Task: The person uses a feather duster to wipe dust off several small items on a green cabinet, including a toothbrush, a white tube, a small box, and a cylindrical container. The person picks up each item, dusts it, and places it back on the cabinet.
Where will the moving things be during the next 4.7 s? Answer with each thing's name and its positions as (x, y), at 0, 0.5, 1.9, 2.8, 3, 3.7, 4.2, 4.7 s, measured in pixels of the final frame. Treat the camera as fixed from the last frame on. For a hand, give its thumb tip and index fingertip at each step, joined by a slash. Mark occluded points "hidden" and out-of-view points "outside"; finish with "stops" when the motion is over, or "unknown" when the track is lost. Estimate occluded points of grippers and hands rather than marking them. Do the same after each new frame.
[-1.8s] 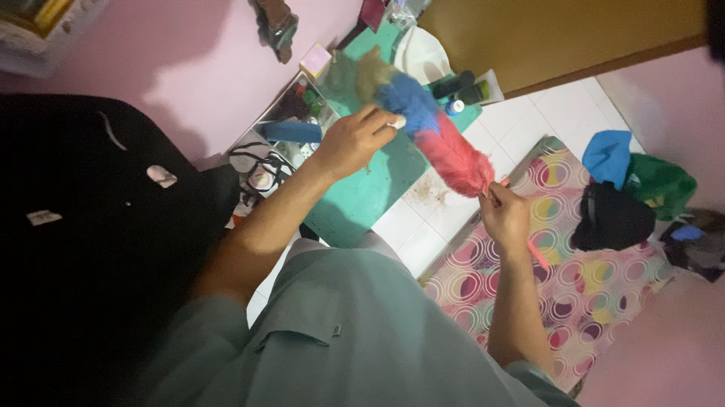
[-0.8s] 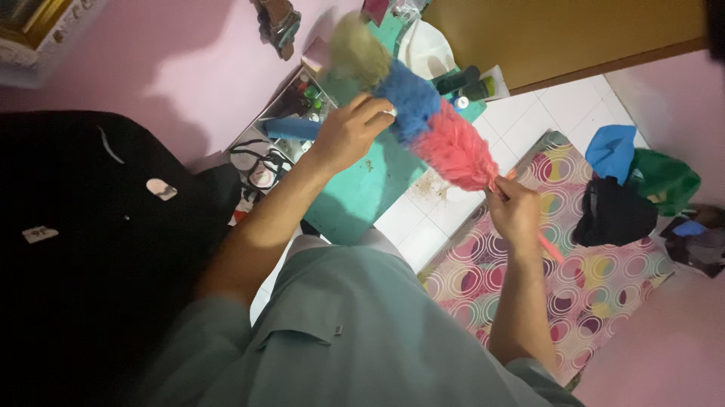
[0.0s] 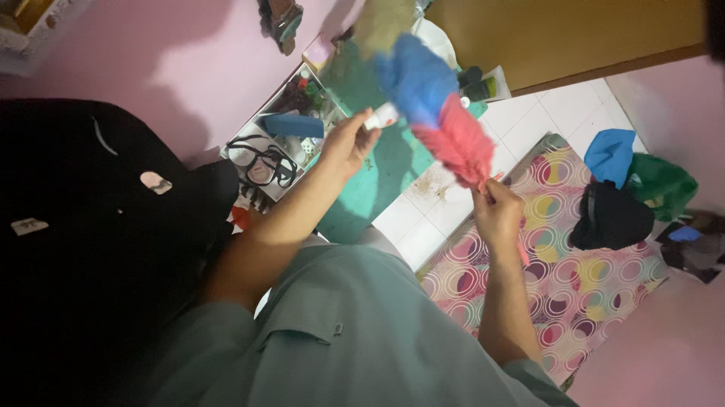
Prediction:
multicolored feather duster: (438, 116) (452, 110) (464, 109) (439, 122) (455, 121) (425, 120) (430, 118) (446, 109)
white tube with red logo: (383, 116) (403, 112) (411, 107) (399, 120) (416, 117) (406, 116) (398, 115) (393, 112)
left hand: (367, 111)/(370, 115) (383, 119)/(392, 123) (387, 120)/(394, 122) (400, 128)/(399, 112) (400, 131)/(409, 119) (397, 127)/(407, 118) (401, 130)/(393, 114) (369, 109)/(371, 115)
right hand: (477, 184)/(487, 193) (472, 184)/(479, 190) (481, 186)/(485, 192) (474, 192)/(480, 192) (479, 192)/(484, 194) (468, 195)/(470, 185) (471, 192)/(472, 186) (475, 187)/(476, 182)

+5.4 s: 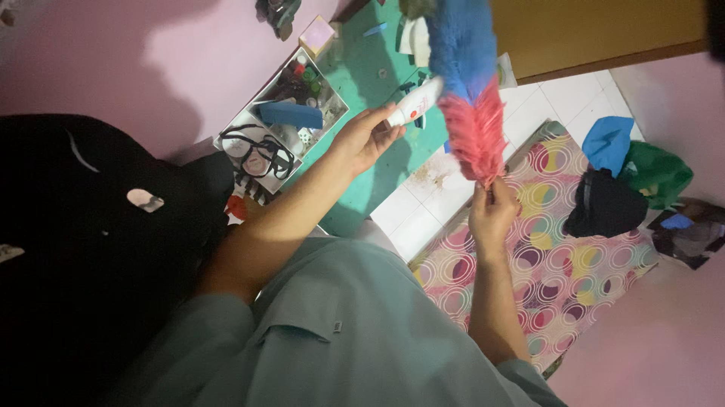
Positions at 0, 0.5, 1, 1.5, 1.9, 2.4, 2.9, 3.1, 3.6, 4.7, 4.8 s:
multicolored feather duster: (470, 99) (445, 108) (457, 103) (471, 99) (454, 107) (448, 110) (445, 116) (447, 119) (452, 113) (457, 109) (448, 117)
white tube with red logo: (416, 102) (401, 114) (407, 105) (418, 100) (409, 101) (418, 102) (417, 106) (417, 104) (403, 102) (403, 110) (400, 114)
left hand: (388, 105)/(391, 112) (386, 107)/(391, 110) (391, 105)/(388, 112) (398, 111)/(390, 109) (406, 113)/(400, 97) (402, 117)/(416, 104) (397, 122)/(414, 110) (400, 118)/(414, 107) (388, 93)/(381, 95) (392, 105)/(396, 107) (391, 106)/(394, 108)

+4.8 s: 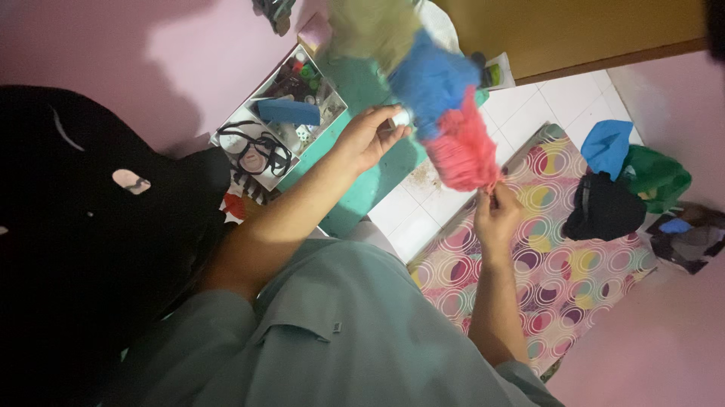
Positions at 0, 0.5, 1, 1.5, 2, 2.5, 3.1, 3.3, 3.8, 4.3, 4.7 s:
multicolored feather duster: (449, 121) (460, 113) (467, 105) (448, 119) (448, 126) (453, 162) (483, 228) (446, 233) (439, 296) (421, 285) (424, 260)
white tube with red logo: (401, 118) (404, 114) (417, 98) (417, 117) (420, 120) (406, 121) (414, 182) (395, 229) (419, 328) (425, 344) (420, 301)
left hand: (392, 110)/(395, 112) (393, 107)/(393, 110) (405, 111)/(395, 100) (418, 132)/(419, 120) (414, 135)/(420, 124) (388, 111)/(386, 110) (396, 176)/(398, 179) (404, 216)/(408, 217) (421, 330)/(428, 326) (402, 345)/(411, 347) (396, 295)/(406, 302)
right hand: (482, 190)/(483, 191) (482, 192)/(487, 194) (483, 191)/(484, 190) (480, 193)/(484, 195) (470, 202)/(473, 202) (439, 250)/(446, 240) (443, 297)/(441, 301) (439, 309)/(439, 307) (428, 368)/(428, 367) (425, 361)/(428, 355) (417, 339)/(418, 333)

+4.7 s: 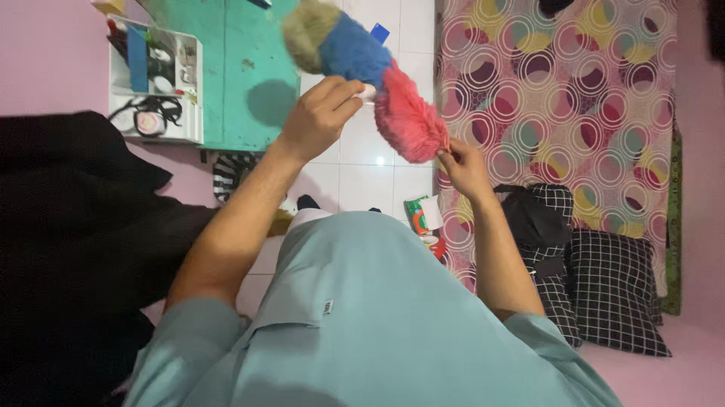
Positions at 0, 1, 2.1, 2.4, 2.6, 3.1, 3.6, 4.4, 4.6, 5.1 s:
multicolored feather duster: (387, 86) (313, 78) outside (351, 21) outside outside outside outside outside outside
white tube with red logo: (366, 92) (289, 100) (325, 9) (306, 24) (312, 19) (280, 3) outside outside outside outside
left hand: (347, 106)/(354, 102) (276, 82)/(283, 89) (306, 6)/(300, 2) (305, 6)/(299, 3) (287, 9)/(283, 4) outside outside outside outside outside
right hand: (439, 151)/(437, 147) (362, 130)/(360, 129) (410, 44)/(408, 42) (391, 72)/(391, 70) (392, 69)/(393, 69) (382, 26)/(389, 22) (366, 1)/outside outside outside outside

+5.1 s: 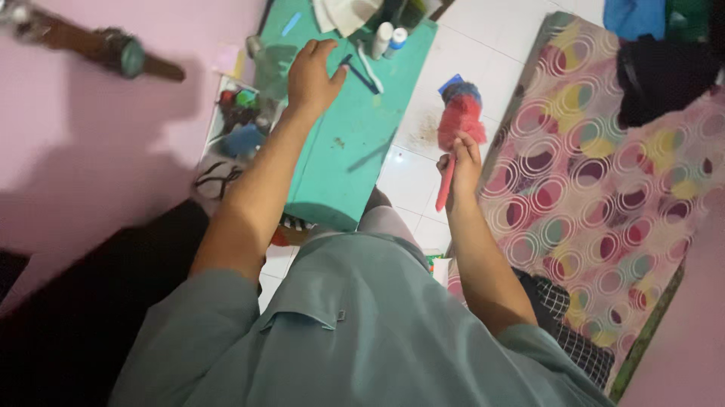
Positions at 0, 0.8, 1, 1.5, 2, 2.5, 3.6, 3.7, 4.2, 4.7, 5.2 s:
multicolored feather duster: (460, 121) (380, 123) (383, 122) (401, 135) (365, 150) (427, 172) (506, 197) (499, 185) (500, 159) (470, 137) (473, 123)
small pink and yellow box: (229, 60) (212, 41) (207, 35) (193, 20) (303, 77) (341, 174) (459, 306) (455, 301) (441, 259) (415, 153) (403, 123)
left hand: (344, 67)/(333, 41) (233, 65)/(229, 46) (232, 68)/(225, 45) (204, 27)/outside (301, 74)/(295, 51) (345, 162)/(356, 147) (415, 277)/(444, 284) (417, 275)/(444, 281) (425, 219)/(426, 211) (409, 144)/(407, 107) (380, 105)/(380, 96)
right hand: (456, 142)/(456, 133) (364, 130)/(361, 128) (369, 134)/(365, 131) (398, 184)/(419, 160) (369, 235)/(370, 240) (426, 260)/(427, 267) (524, 266)/(523, 261) (518, 265)/(516, 260) (491, 242)/(490, 246) (460, 226)/(460, 231) (444, 206)/(446, 207)

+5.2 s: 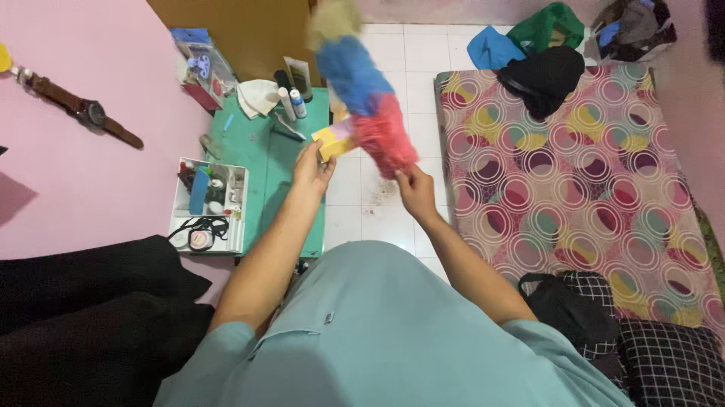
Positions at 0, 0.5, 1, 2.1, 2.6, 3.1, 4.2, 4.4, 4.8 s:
multicolored feather duster: (373, 109) (400, 85) (389, 139) (402, 137) (393, 129) (383, 131) (434, 125) stops
small pink and yellow box: (336, 138) (350, 129) (367, 159) (377, 148) (377, 148) (366, 168) (412, 138) (418, 140) (426, 137)
left hand: (319, 141)/(318, 140) (324, 139)/(327, 139) (355, 174)/(363, 148) (369, 159)/(387, 149) (372, 161)/(379, 141) (357, 161)/(354, 161) (399, 151)/(407, 131) (406, 145)/(422, 132) (418, 147)/(432, 130)
right hand: (398, 173)/(401, 175) (416, 156)/(419, 163) (436, 181)/(440, 180) (460, 177)/(465, 183) (440, 181)/(442, 188) (428, 186)/(432, 185) (481, 166)/(482, 161) (497, 168)/(496, 163) (494, 166)/(494, 164)

